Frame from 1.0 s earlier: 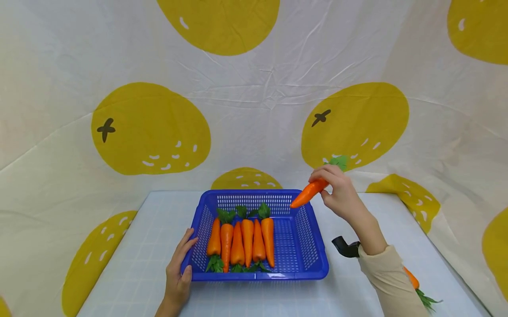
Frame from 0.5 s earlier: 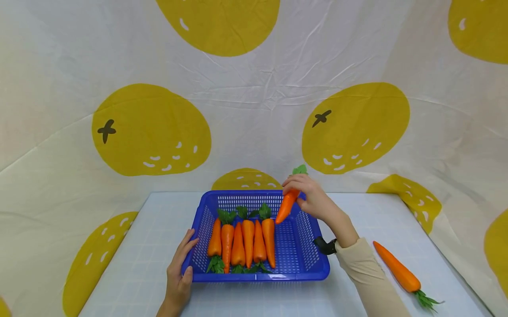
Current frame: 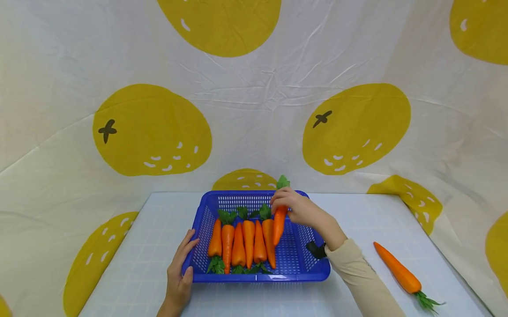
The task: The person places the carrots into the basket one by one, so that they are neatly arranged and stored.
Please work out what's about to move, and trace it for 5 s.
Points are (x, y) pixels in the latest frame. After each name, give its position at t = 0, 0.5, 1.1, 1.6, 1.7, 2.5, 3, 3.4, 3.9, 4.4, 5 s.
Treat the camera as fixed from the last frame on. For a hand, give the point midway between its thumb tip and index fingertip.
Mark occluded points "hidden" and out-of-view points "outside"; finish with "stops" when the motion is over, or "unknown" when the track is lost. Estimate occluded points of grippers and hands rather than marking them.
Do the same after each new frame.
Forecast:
orange carrot with bushy green leaves: (279, 222) (280, 235) (284, 242) (284, 246) (284, 246) (289, 246) stops
orange carrot with thin green leaves: (399, 270) (399, 270) (399, 270) (399, 270) (399, 270) (399, 270) (399, 270) (399, 270) (399, 270) (400, 271) (394, 261)
right hand: (283, 213) (280, 229) (283, 236) (283, 239) (283, 239) (287, 224) (315, 209) (363, 207) (399, 246) (396, 270) (392, 259)

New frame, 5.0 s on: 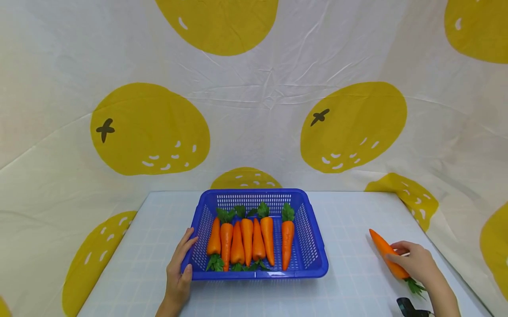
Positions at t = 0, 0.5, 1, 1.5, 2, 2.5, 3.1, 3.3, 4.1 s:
orange carrot with thin green leaves: (391, 256) (376, 233) (350, 214) (311, 209) (283, 214) (280, 228) (280, 237) (280, 239) hidden
right hand: (390, 255) (376, 229) (351, 208) (313, 201) (283, 206) (276, 219) (273, 224) (271, 229) unknown

